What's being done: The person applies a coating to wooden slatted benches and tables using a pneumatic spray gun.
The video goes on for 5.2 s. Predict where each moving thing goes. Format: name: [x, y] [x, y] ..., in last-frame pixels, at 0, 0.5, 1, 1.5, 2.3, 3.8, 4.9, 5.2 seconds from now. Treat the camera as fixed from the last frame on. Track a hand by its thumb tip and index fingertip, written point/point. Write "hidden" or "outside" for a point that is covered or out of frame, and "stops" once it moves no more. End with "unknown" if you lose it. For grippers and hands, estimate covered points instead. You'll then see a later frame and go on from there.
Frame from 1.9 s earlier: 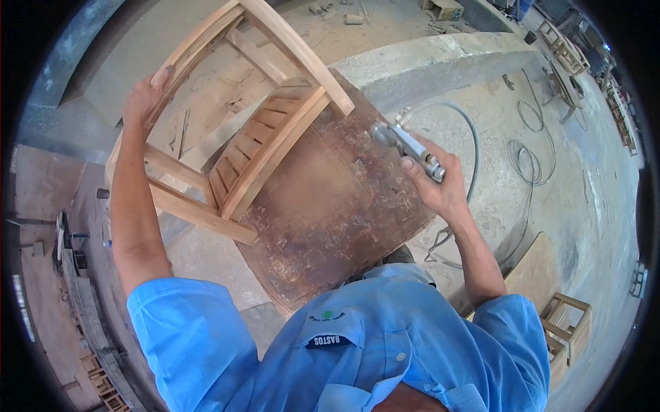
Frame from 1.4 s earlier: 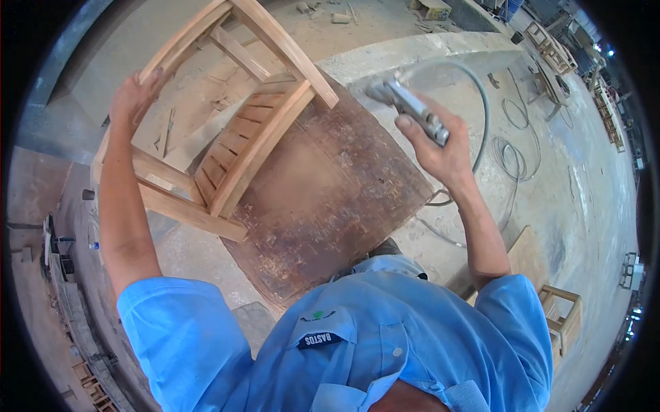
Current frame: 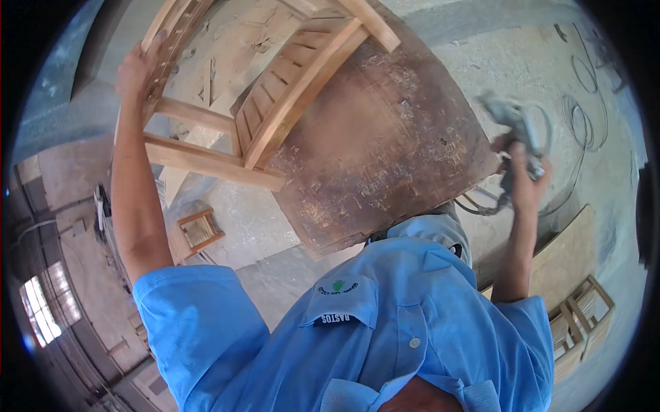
wooden slatted bench with lower shelf: [237, 82] [277, 94] [271, 63] [238, 51] [320, 95] [446, 103] stops
metal pneumatic spray gun with hose: [516, 129] [516, 122] [530, 150] [488, 182] [496, 177] [618, 301] hidden hidden
left hand: [164, 34]/[145, 42] [253, 65]/[218, 51] [189, 14]/[159, 18] [166, 12]/[137, 29] [268, 67]/[236, 49] [495, 227]/[470, 208] [486, 290]/[479, 287] [497, 291]/[488, 286]
right hand: [514, 144]/[507, 142] [521, 135]/[510, 123] [535, 162]/[524, 141] [487, 198]/[483, 172] [500, 193]/[489, 169] [611, 313]/[622, 290] unknown

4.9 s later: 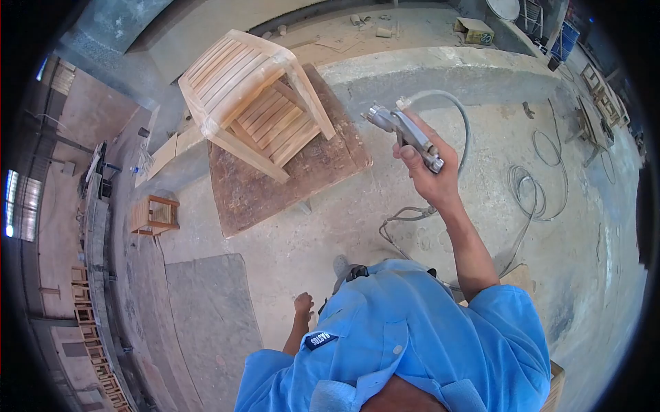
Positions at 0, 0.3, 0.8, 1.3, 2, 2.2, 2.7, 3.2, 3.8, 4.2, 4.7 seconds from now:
wooden slatted bench with lower shelf: [256, 101] [256, 101] [256, 101] [256, 101] [256, 101] [256, 101] [256, 101] [256, 101] [256, 101] [246, 95] [218, 81]
metal pneumatic spray gun with hose: [404, 132] [395, 140] [390, 177] [341, 178] [344, 199] [351, 207] [317, 147] [310, 168] [290, 108] [337, 142] [309, 119]
left hand: [317, 304]/[313, 300] [312, 293]/[309, 289] [318, 311]/[317, 309] [317, 310]/[316, 307] [326, 318]/[326, 317] [328, 316]/[325, 314] [326, 313]/[326, 312] [319, 302]/[319, 303] [241, 156]/[224, 151] [213, 109]/[202, 106] [163, 65]/[164, 75]
right hand: [399, 152]/[406, 117] [387, 152]/[393, 122] [384, 184]/[388, 166] [340, 197]/[335, 164] [342, 211]/[337, 188] [349, 219]/[345, 199] [318, 181]/[309, 132] [307, 186]/[298, 154] [282, 119]/[294, 99] [328, 144]/[346, 136] [302, 127]/[314, 114]

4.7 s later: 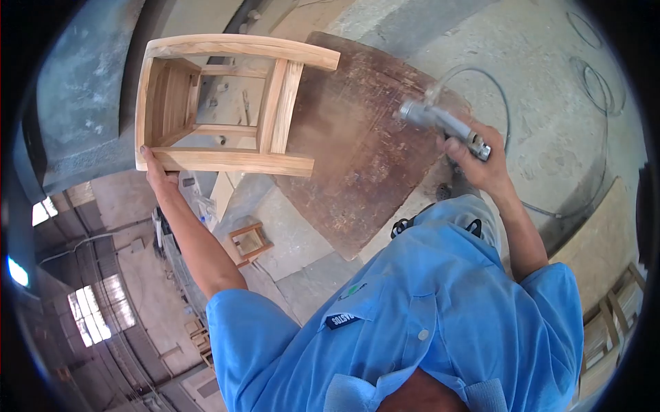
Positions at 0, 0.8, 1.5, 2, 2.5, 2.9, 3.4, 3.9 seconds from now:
wooden slatted bench with lower shelf: [227, 105] [206, 119] [207, 125] [218, 127] [228, 109] [226, 101] stops
metal pneumatic spray gun with hose: [443, 125] [337, 66] [284, 91] [317, 61] [240, 4] [197, 16] [241, 16] [222, 16]
left hand: [143, 146]/[155, 149] [143, 143]/[130, 158] [136, 145]/[125, 158] [138, 145]/[126, 157] [136, 139]/[124, 152] [137, 133]/[124, 143] [137, 129]/[125, 138] [139, 129]/[126, 138]
right hand: [444, 146]/[441, 109] [337, 75]/[331, 62] [280, 97]/[284, 93] [312, 67]/[319, 65] [234, 9]/[247, 10] [196, 23]/[207, 21] [235, 28]/[241, 24] [215, 30]/[223, 29]

